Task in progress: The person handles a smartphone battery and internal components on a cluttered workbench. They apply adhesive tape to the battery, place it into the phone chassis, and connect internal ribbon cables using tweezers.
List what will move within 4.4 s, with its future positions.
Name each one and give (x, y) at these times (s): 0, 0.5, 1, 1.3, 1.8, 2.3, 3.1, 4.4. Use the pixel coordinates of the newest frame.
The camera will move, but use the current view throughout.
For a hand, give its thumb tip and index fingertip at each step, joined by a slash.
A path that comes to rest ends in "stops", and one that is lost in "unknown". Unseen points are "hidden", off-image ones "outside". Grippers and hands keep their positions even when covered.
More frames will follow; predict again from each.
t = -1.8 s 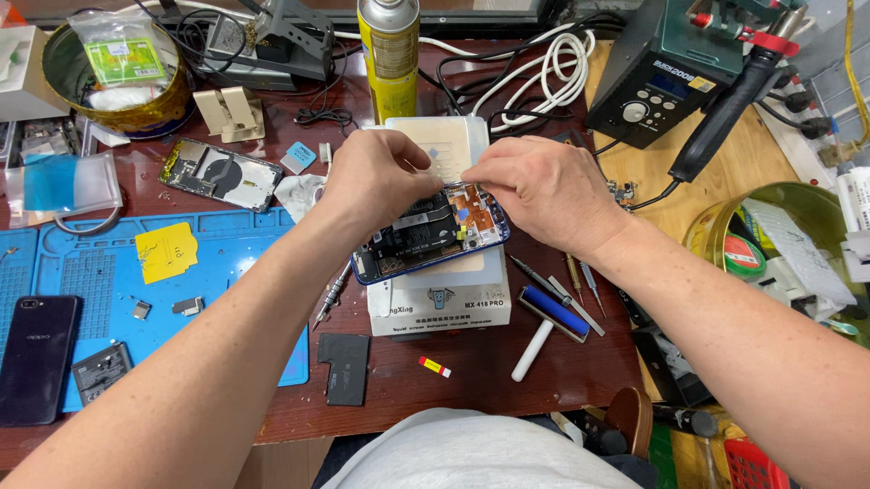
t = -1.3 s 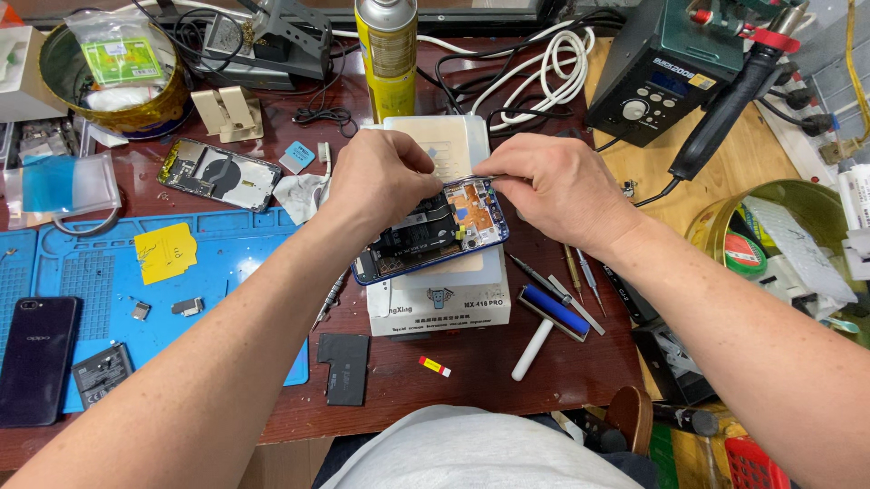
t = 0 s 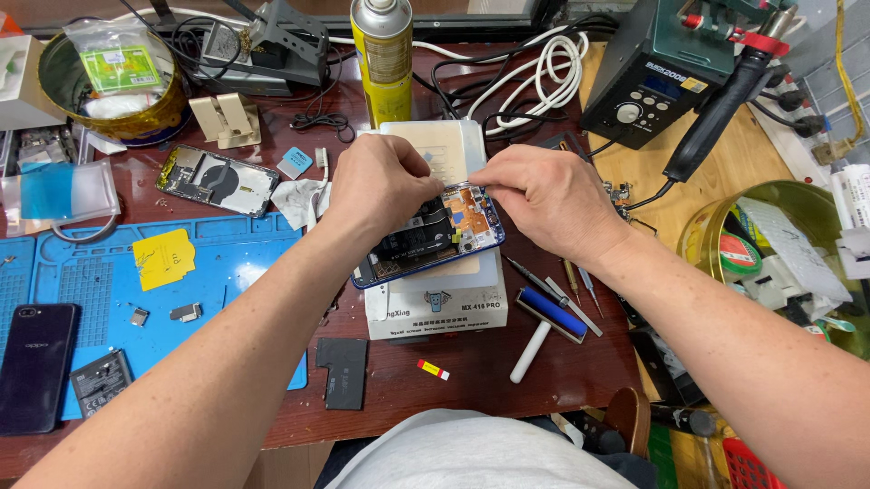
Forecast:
curved metal tweezers: (478, 185) (477, 184) (495, 178) (491, 202) (485, 204) (480, 210) (481, 210) (473, 211)
right hand: (488, 187)/(475, 177) (489, 187)/(473, 176) (491, 186)/(481, 167) (475, 211)/(471, 188) (475, 213)/(475, 197) (477, 216)/(476, 203) stops

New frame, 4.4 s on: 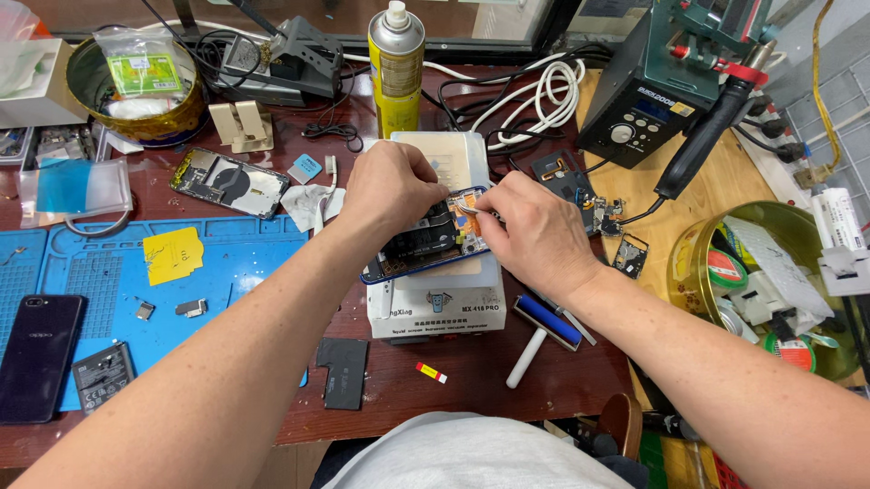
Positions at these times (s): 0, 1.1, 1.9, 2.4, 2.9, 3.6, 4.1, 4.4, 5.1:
curved metal tweezers: (478, 212) (473, 212) (473, 212) (473, 211) (473, 208) (475, 205) (471, 201) (499, 197) (498, 167)
left hand: (442, 194)/(428, 185) (441, 194)/(427, 187) (441, 195)/(429, 187) (442, 195)/(428, 187) (440, 194)/(426, 187) (432, 195)/(429, 185) (435, 191)/(427, 183) (431, 191)/(426, 185) (417, 195)/(423, 195)
right hand: (481, 215)/(486, 210) (477, 218)/(481, 211) (478, 220)/(483, 214) (479, 220)/(484, 213) (479, 217)/(482, 208) (483, 214)/(474, 200) (482, 208)/(472, 199) (486, 205)/(485, 187) (480, 181)/(480, 168)

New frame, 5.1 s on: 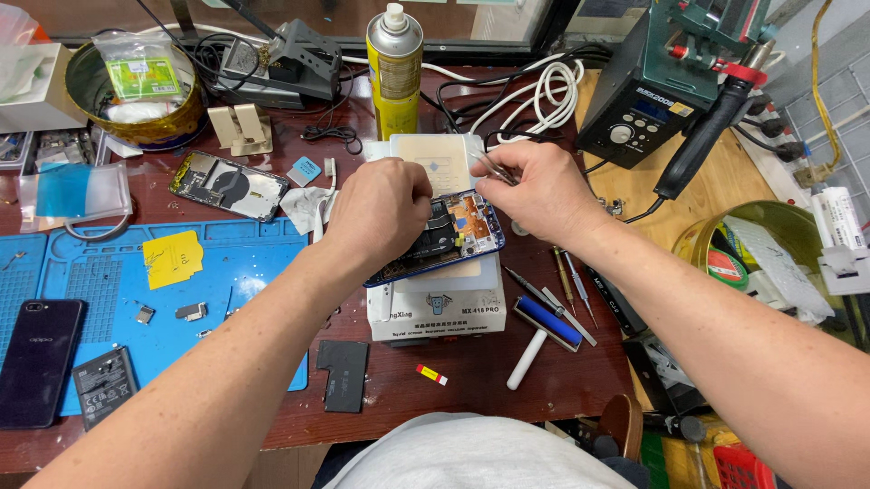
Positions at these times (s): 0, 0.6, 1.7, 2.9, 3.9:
curved metal tweezers: (498, 170) (487, 165) (495, 179) (484, 180) (467, 203)
left hand: (417, 198)/(423, 198) (414, 200)/(420, 191) (425, 205)/(426, 203) (415, 190)/(420, 181) (422, 201)/(418, 189)
right hand: (480, 183)/(479, 171) (469, 179)/(469, 167) (481, 193)/(475, 184) (476, 198)/(473, 179) (464, 211)/(456, 200)

